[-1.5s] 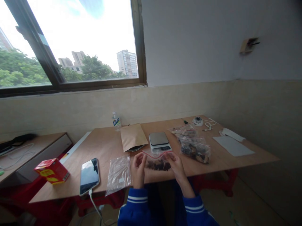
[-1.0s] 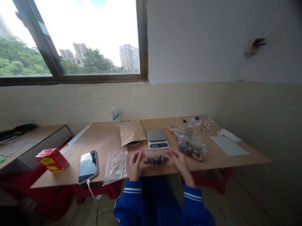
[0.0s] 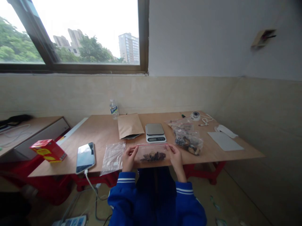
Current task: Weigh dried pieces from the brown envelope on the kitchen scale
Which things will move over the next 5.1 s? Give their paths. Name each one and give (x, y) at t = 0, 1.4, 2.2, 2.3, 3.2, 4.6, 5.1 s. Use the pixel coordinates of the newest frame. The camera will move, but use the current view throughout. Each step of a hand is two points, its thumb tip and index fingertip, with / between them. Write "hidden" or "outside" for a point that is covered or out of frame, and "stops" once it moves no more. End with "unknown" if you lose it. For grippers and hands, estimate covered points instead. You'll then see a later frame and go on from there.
left hand: (138, 147)/(137, 147) (140, 148)/(138, 148) (142, 149)/(141, 149) (142, 149)/(141, 150) (142, 148)/(141, 149) (146, 149)/(145, 148) (148, 149)/(146, 150)
right hand: (166, 145)/(165, 145) (163, 147)/(162, 146) (161, 148)/(158, 147) (161, 148)/(158, 147) (161, 147)/(159, 147) (159, 149)/(155, 150) (156, 149)/(155, 148)

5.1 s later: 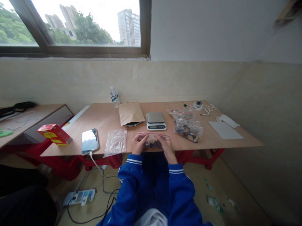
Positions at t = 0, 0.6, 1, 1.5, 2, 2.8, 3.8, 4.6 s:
clear zip bag of dried pieces: (152, 141) (154, 140) (154, 140) (155, 141) (188, 131) (188, 127) stops
left hand: (148, 136)/(147, 137) (152, 136)/(152, 135) (152, 136)/(153, 136) (148, 134)/(149, 137) (134, 131)/(137, 130) (127, 121)/(127, 118) stops
right hand: (156, 135)/(155, 134) (153, 137)/(153, 136) (156, 135)/(154, 136) (160, 135)/(158, 137) (191, 126)/(191, 124) (179, 124)/(177, 119) (131, 121)/(128, 121) (152, 119)/(152, 114)

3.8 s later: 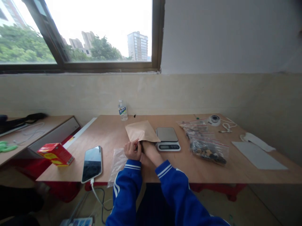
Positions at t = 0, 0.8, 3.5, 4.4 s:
right hand: (140, 139)/(136, 139) (164, 137)/(163, 131) (137, 141)/(136, 140) (147, 148)/(142, 145)

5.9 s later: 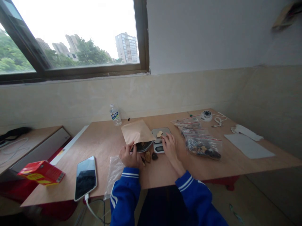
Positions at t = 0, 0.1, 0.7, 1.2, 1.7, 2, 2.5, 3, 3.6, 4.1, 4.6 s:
yellow-brown dried slice: (148, 157) (148, 157) (149, 155) (162, 132) stops
round dark dried piece: (155, 156) (155, 156) (155, 156) (155, 156) (155, 156) (163, 136) (165, 137) hidden hidden hidden hidden
thin brown dried strip: (143, 161) (143, 161) (143, 161) (143, 161) (143, 161) (143, 161) (143, 162) (154, 142) (163, 138) hidden hidden
right hand: (165, 139)/(162, 136) (163, 140)/(162, 136) (152, 155)/(149, 155) (164, 137)/(161, 135) (154, 158)/(152, 159) (164, 137)/(161, 137) (141, 169)/(136, 166) (159, 146)/(152, 143) (144, 154)/(136, 151) (140, 149)/(137, 146) (141, 151)/(139, 152)

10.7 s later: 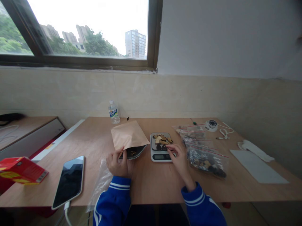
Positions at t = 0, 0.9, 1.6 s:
right hand: (170, 149)/(167, 147) (149, 167)/(140, 163) (132, 155)/(130, 153)

